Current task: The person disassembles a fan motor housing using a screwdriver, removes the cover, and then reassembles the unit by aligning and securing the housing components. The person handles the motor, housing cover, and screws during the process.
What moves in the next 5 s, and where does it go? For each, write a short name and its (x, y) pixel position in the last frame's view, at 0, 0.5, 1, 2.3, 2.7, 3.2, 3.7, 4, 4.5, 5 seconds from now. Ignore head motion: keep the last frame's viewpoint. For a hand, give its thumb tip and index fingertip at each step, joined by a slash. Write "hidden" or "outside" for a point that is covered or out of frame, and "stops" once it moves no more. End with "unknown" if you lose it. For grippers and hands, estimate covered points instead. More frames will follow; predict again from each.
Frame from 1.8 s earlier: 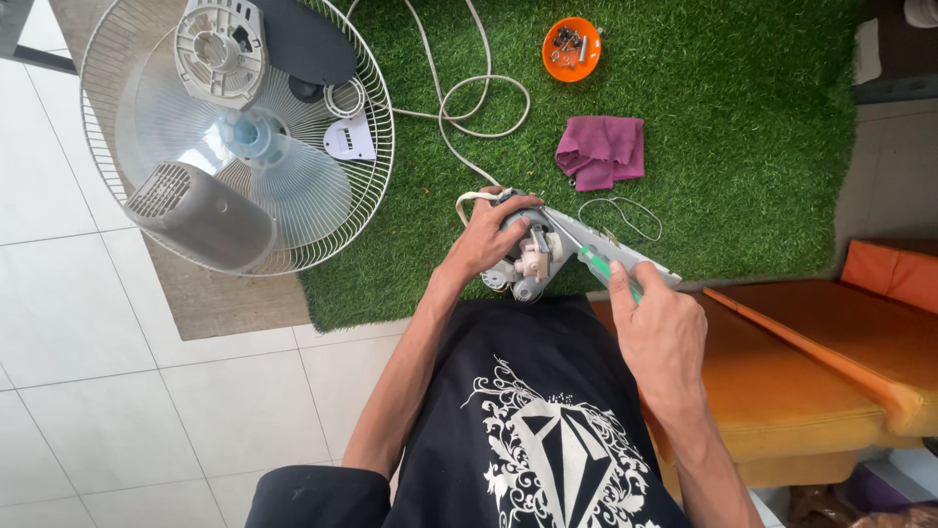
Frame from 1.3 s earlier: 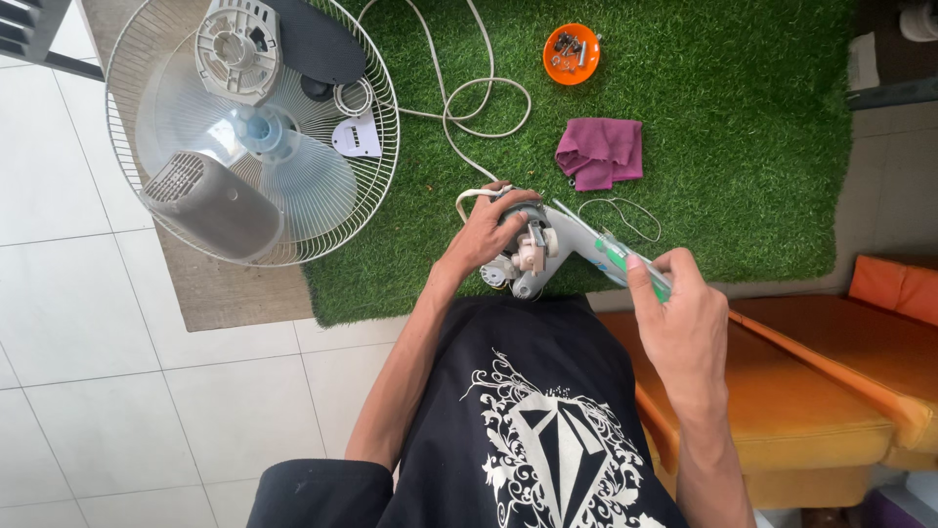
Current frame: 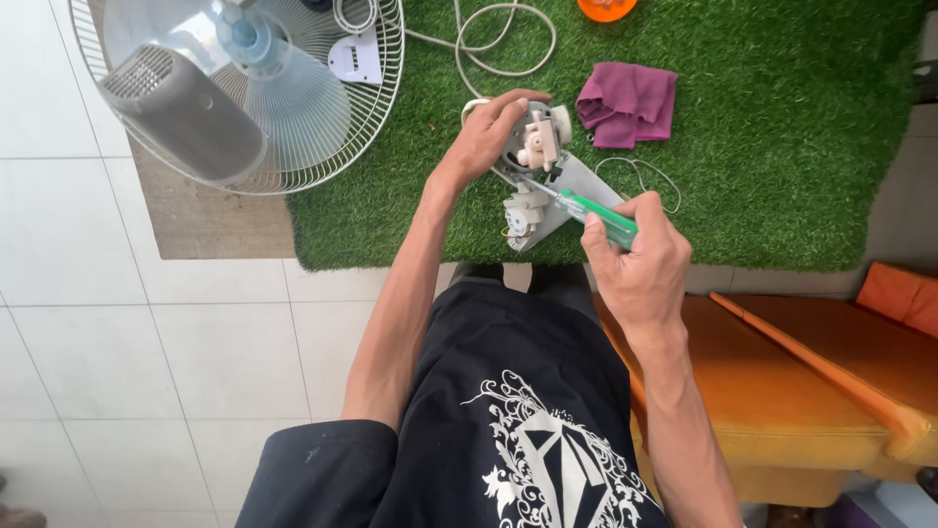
green-handled screwdriver: (575, 202) (568, 191) (554, 178) (596, 174) (640, 169) (660, 130) (667, 112) (669, 112) (702, 123) (644, 115)
fan motor on white plastic neck: (533, 179) (537, 174) (533, 170) (549, 166) (558, 160) (558, 154) (556, 138) stops
gray metal motor cover with white gearbox: (538, 136) (545, 135) (550, 135) (571, 130) (591, 118) (587, 109) (580, 95) (577, 95) (575, 104) (587, 107)
left hand: (522, 104)/(545, 99) (529, 101)/(551, 96) (536, 103)/(558, 97) (539, 169)/(516, 128) (562, 161)/(524, 123) (568, 150)/(522, 118) (571, 147)/(565, 104) (569, 146)/(564, 112) (563, 152)/(559, 109) (567, 149)/(557, 102)
right hand: (586, 213)/(619, 221) (574, 197)/(611, 201) (552, 189)/(580, 180) (623, 177)/(652, 180) (684, 170)/(699, 184) (710, 110)/(719, 124) (716, 86)/(728, 98) (720, 84)/(737, 92) (738, 49)/(743, 75) (601, 140)/(623, 106)

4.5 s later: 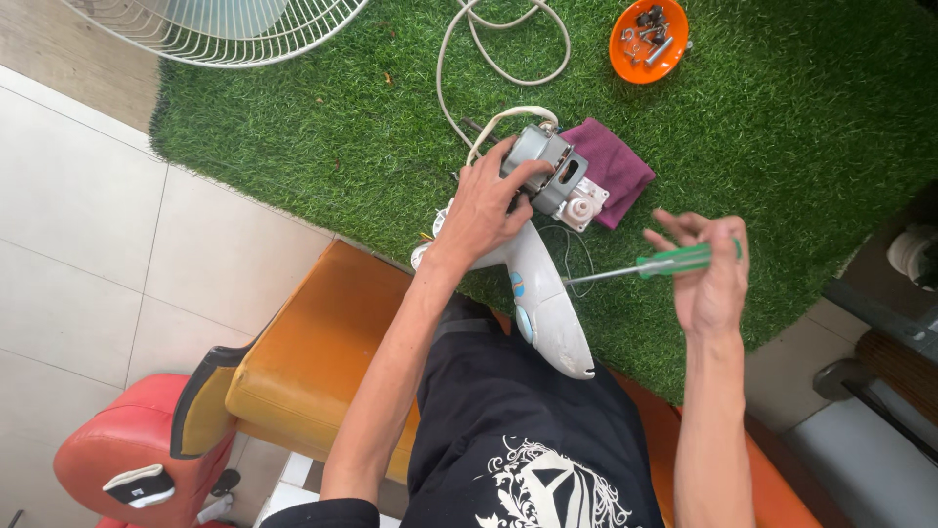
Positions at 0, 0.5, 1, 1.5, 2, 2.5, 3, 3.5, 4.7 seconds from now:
green-handled screwdriver: (652, 265) (610, 216) (622, 217) (655, 247) (746, 245) (622, 237) (610, 231) stops
gray metal motor cover with white gearbox: (570, 191) (573, 190) (581, 195) (611, 213) stops
left hand: (523, 205)/(545, 167) (528, 205)/(548, 158) (533, 200)/(545, 156) (527, 189)/(504, 131) (525, 196)/(506, 145) (523, 189)/(503, 162) stops
right hand: (719, 230)/(705, 247) (562, 215)/(596, 190) (571, 214)/(604, 197) (610, 242)/(652, 213) (775, 249)/(778, 249) (656, 258)/(650, 239) (638, 250)/(631, 236) (640, 240)/(641, 257) (609, 262)/(640, 226)

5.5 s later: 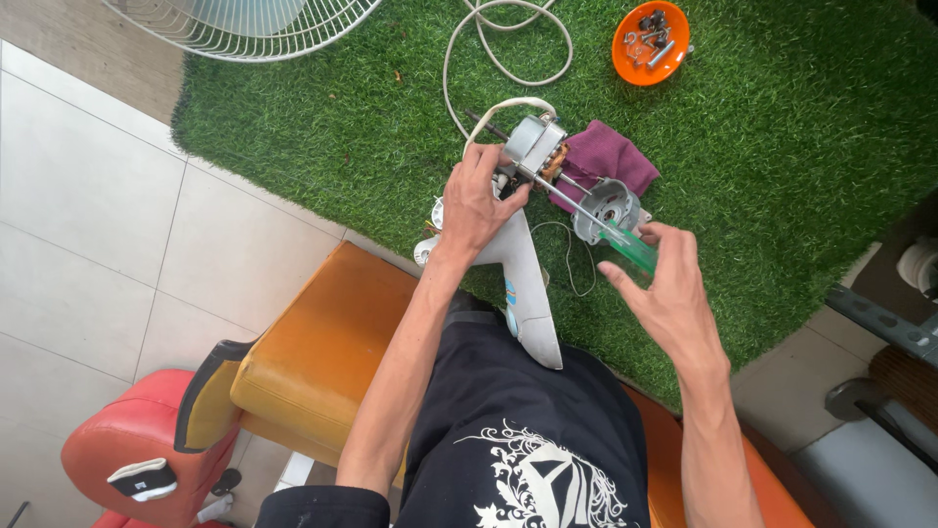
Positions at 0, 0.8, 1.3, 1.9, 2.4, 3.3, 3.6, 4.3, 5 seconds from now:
left hand: (523, 189)/(505, 154) (523, 188)/(504, 148) (522, 190)/(505, 152) (524, 190)/(508, 157) (523, 191)/(508, 160) (522, 191)/(506, 171) stops

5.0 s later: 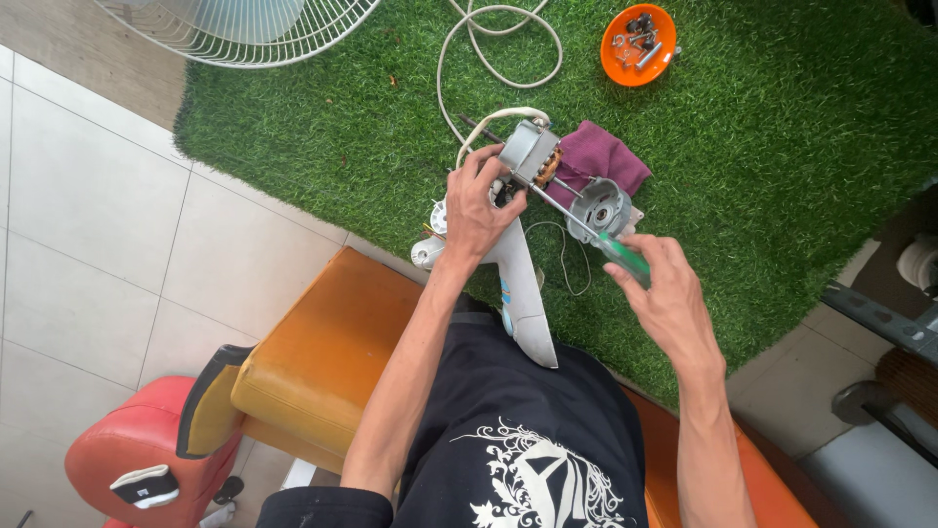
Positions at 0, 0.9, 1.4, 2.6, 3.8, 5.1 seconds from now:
green-handled screwdriver: (601, 239) (602, 243) (603, 242) (603, 242) (603, 242) (555, 187)
right hand: (608, 266)/(626, 241) (610, 272)/(631, 250) (618, 264)/(636, 240) (611, 274)/(634, 245) (608, 272)/(632, 244) (540, 201)/(549, 192)

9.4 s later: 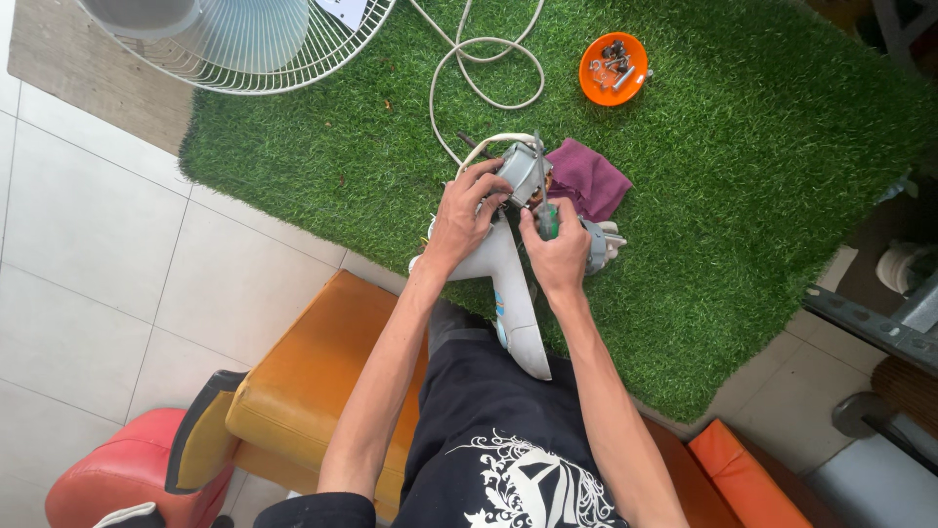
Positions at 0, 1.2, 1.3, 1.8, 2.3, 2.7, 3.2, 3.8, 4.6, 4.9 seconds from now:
green-handled screwdriver: (544, 199) (531, 207) (528, 209) (522, 211) (527, 214) (529, 213) (638, 231) (680, 260) (641, 257) (643, 260)
fan motor on white plastic neck: (511, 198) (513, 200) (513, 200) (514, 199) (511, 199) (513, 199) (497, 210) (497, 210) (501, 204) (499, 190)
gray metal motor cover with white gearbox: (601, 245) (601, 245) (601, 245) (601, 245) (601, 245) (601, 245) (601, 245) (601, 245) (786, 328) (778, 323)
long metal screw: hidden hidden hidden hidden hidden hidden (607, 233) (647, 245) (649, 233) (649, 233)
left hand: (501, 198)/(505, 189) (502, 198)/(505, 187) (504, 198)/(505, 187) (499, 196)/(506, 186) (502, 198)/(505, 187) (502, 196)/(500, 183) (536, 218)/(528, 211) (640, 236)/(638, 229) (533, 215)/(540, 156) (530, 195)/(537, 134)
right hand: (524, 211)/(540, 210) (523, 213)/(537, 203) (522, 215)/(535, 205) (521, 222)/(533, 205) (524, 219)/(537, 200) (527, 221)/(541, 215) (614, 243)/(619, 240) (660, 265)/(664, 266) (582, 269)/(624, 245) (582, 269)/(617, 252)

